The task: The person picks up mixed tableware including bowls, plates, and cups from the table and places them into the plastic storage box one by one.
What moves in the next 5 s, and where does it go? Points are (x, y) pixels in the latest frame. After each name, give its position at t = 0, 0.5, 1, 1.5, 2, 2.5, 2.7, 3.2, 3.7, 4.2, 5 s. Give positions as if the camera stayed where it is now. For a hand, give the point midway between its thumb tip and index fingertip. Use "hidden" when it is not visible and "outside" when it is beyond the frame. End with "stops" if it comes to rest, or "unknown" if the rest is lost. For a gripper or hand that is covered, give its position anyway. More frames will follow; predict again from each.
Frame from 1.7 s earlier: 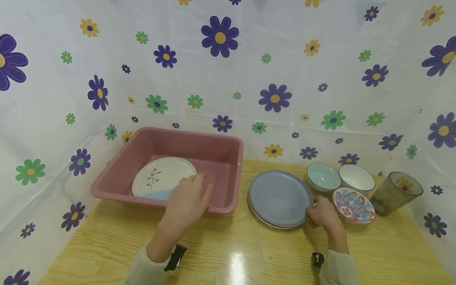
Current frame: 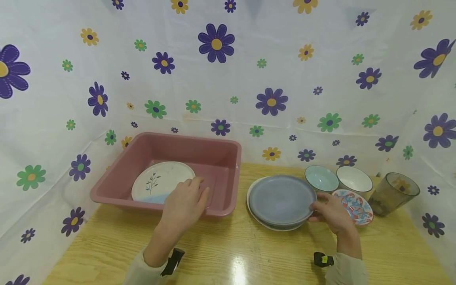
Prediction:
blue-gray plate: (283, 200) (283, 200) (285, 197) (290, 190) (293, 187) (294, 186) (295, 184) (296, 183) (293, 184) (290, 186) (275, 195)
left hand: (200, 183) (199, 183) (200, 183) (200, 183) (202, 184) (202, 185) (202, 185) (203, 184) (203, 185) (211, 185) (218, 179)
right hand: (299, 196) (299, 194) (303, 191) (308, 188) (308, 186) (310, 188) (312, 188) (314, 184) (313, 182) (311, 181) (299, 181)

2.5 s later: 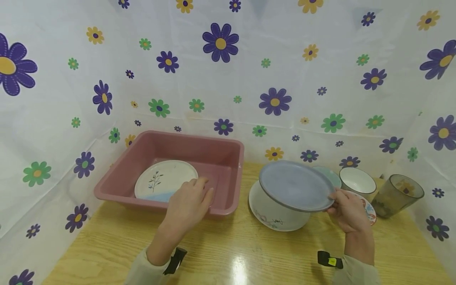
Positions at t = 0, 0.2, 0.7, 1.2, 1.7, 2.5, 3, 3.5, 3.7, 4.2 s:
blue-gray plate: (297, 186) (298, 184) (299, 184) (296, 184) (293, 186) (278, 195) (271, 201) (271, 201) (269, 200) (261, 195)
left hand: (205, 184) (205, 184) (205, 183) (206, 184) (213, 185) (221, 178) (223, 183) (224, 185) (223, 183) (217, 179)
right hand: (313, 188) (315, 189) (317, 184) (316, 183) (314, 182) (302, 182) (297, 183) (299, 184) (297, 183) (287, 179)

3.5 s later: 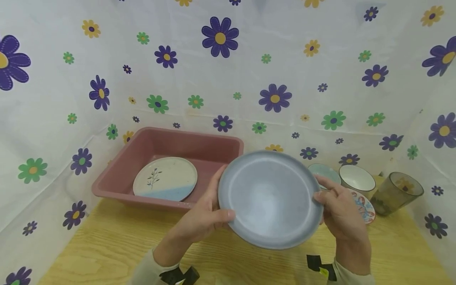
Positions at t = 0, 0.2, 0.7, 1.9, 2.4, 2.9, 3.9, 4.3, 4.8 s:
blue-gray plate: (271, 199) (269, 198) (261, 193) (242, 175) (236, 170) (225, 163) (195, 147) (181, 144) (176, 149)
left hand: (224, 183) (222, 181) (217, 177) (200, 167) (195, 163) (185, 158) (163, 148) (153, 146) (151, 148)
right hand: (299, 182) (297, 181) (287, 177) (272, 175) (268, 176) (255, 184) (229, 192) (224, 192) (223, 192)

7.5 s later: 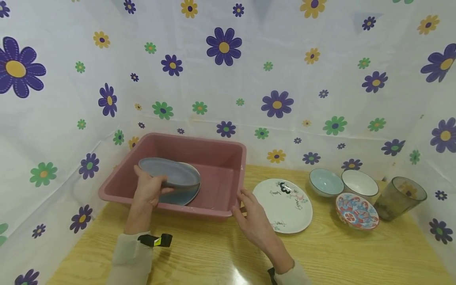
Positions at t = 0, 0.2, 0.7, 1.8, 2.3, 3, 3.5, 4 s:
left hand: (148, 169) (149, 169) (149, 172) (139, 173) (142, 185) stops

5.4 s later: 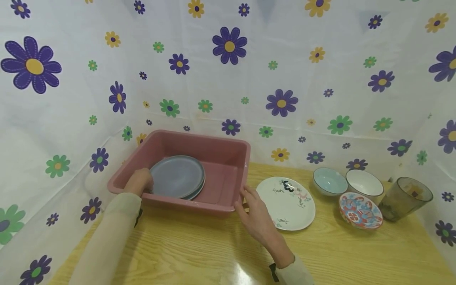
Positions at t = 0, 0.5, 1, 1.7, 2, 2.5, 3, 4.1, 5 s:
right hand: (229, 191) (229, 191) (230, 192) (230, 190) (231, 190) (253, 185) unknown

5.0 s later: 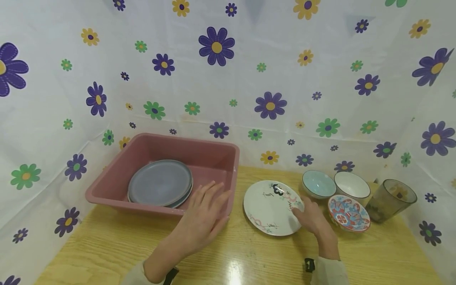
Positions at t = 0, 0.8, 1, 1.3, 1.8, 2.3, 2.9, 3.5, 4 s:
white plate with pink and black floral print: (274, 207) (274, 207) (274, 208) (274, 208) (274, 206) (274, 205) (278, 202) (282, 196) (283, 193)
left hand: (222, 201) (223, 202) (223, 202) (223, 202) (222, 201) (221, 200) (222, 200) (223, 192) (224, 181)
right hand: (286, 198) (289, 206) (288, 211) (287, 211) (290, 204) (291, 201) (294, 199) (300, 195) (301, 192)

